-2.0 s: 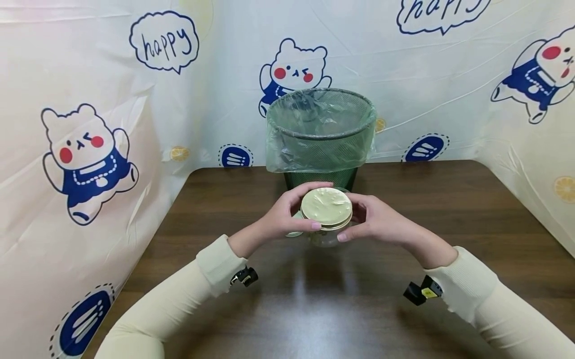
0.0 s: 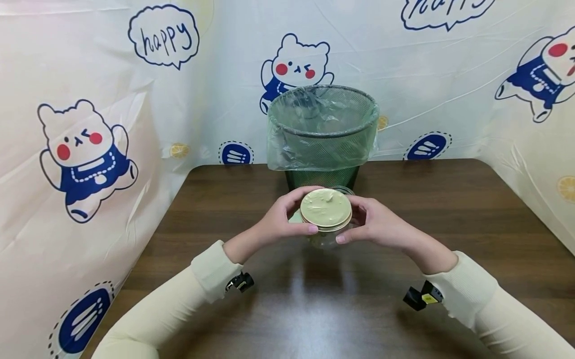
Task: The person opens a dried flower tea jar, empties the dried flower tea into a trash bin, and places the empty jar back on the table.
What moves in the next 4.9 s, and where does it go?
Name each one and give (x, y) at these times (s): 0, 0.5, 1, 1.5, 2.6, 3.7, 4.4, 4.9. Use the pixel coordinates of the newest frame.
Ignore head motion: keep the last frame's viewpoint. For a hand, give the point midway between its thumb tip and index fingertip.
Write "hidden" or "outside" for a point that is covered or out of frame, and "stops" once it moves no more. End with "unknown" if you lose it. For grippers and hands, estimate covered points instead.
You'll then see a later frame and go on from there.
gold metal jar lid: (325, 208) (326, 205) (327, 211) (326, 212) (324, 206) (329, 211) (328, 211) (325, 221)
short clear plastic jar: (326, 229) (327, 226) (326, 232) (326, 233) (325, 229) (328, 231) (328, 232) (325, 242)
right hand: (324, 224) (323, 220) (325, 225) (325, 226) (322, 223) (326, 225) (326, 226) (323, 235)

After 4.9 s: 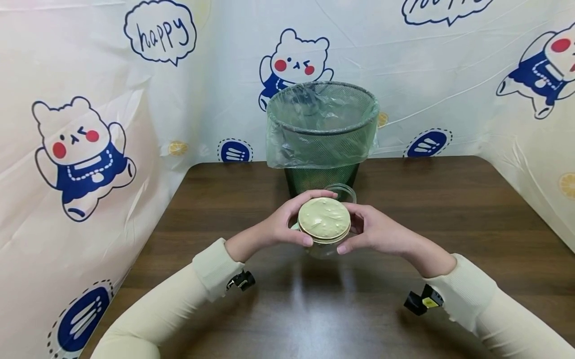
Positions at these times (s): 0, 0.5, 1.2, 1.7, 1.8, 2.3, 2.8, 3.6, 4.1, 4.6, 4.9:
gold metal jar lid: (324, 219) (326, 218) (328, 213) (323, 220) (322, 221) (323, 216) (321, 205) (298, 198) (299, 208) (302, 227) (304, 239)
short clear plastic jar: (324, 240) (325, 238) (328, 234) (324, 241) (324, 242) (324, 238) (324, 231) (352, 207) (366, 200) stops
dried flower tea: hidden hidden hidden hidden hidden hidden hidden (348, 210) (360, 205) stops
left hand: (316, 215) (317, 214) (313, 213) (316, 216) (317, 218) (317, 215) (313, 204) (291, 195) (290, 209) (294, 228) (297, 239)
right hand: (322, 234) (324, 230) (325, 227) (321, 234) (321, 234) (321, 232) (323, 227) (349, 210) (362, 205) stops

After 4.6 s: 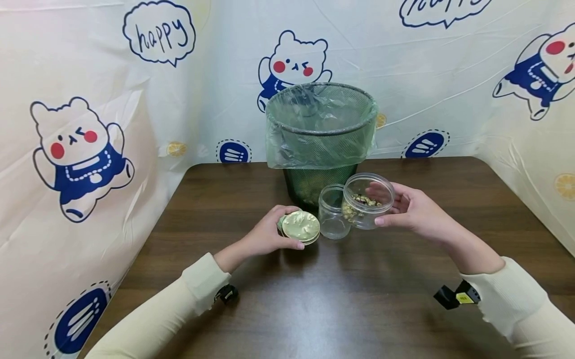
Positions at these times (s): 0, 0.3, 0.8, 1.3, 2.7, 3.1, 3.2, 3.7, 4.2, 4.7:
gold metal jar lid: (301, 227) (303, 239) (306, 250) (307, 254) stops
short clear plastic jar: (367, 200) (368, 200) (367, 201) (369, 202) (377, 196) (384, 188) (388, 182) (398, 163) (408, 138) (409, 113)
dried flower tea: (361, 205) (361, 206) (361, 206) (362, 206) (368, 201) (374, 195) (376, 189) (383, 172) (393, 149) (395, 124)
left hand: (293, 229) (296, 239) (298, 251) (296, 258) (274, 181) (257, 155) (253, 146) (253, 121) (258, 111) (268, 112)
right hand: (364, 205) (364, 206) (363, 206) (364, 206) (373, 201) (379, 191) (383, 186) (393, 167) (403, 142) (405, 118)

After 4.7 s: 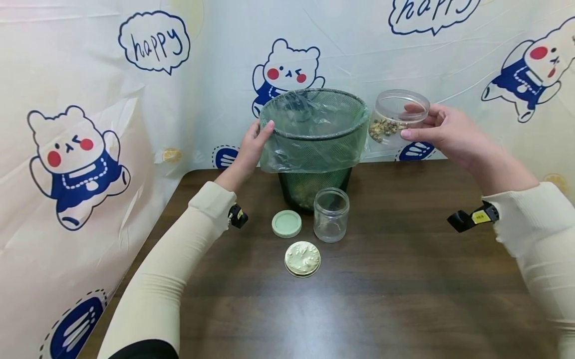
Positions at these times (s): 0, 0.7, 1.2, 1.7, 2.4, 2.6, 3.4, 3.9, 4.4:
short clear plastic jar: (399, 118) (399, 89) (387, 76) (371, 72) (358, 73) (355, 75) (348, 87) (345, 91) (343, 94)
dried flower tea: (385, 129) (385, 101) (375, 89) (364, 88) (357, 81) (355, 81) (352, 93) (349, 103) (345, 105)
right hand: (395, 122) (392, 92) (381, 79) (367, 75) (354, 76) (352, 76) (348, 84) (346, 87) (344, 88)

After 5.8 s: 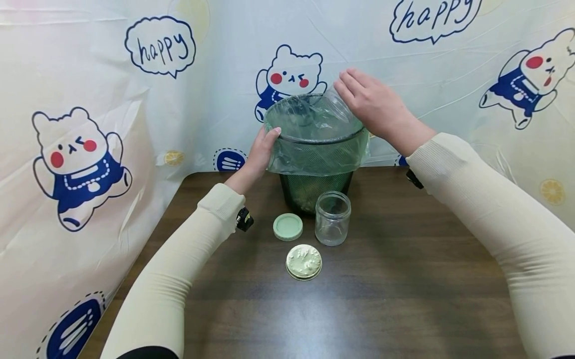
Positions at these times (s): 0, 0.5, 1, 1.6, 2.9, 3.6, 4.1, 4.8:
short clear plastic jar: (341, 101) (340, 100) (341, 103) (344, 107) (366, 85) (398, 93) (399, 128) (386, 174)
right hand: (339, 90) (330, 93) (329, 101) (328, 106) (362, 84) (391, 97) (393, 133) (381, 178)

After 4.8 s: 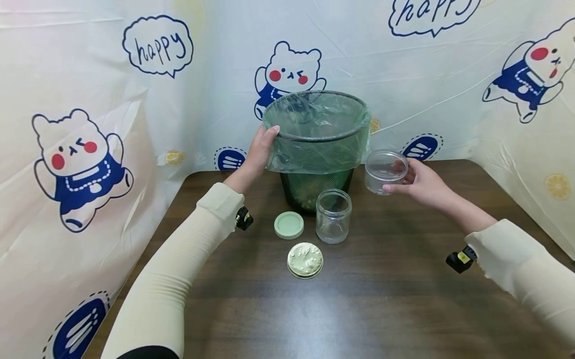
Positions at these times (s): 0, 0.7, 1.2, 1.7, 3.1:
short clear plastic jar: (386, 172) (373, 202) (369, 212) (368, 216) hidden
right hand: (381, 176) (370, 204) (366, 213) (364, 217) unknown

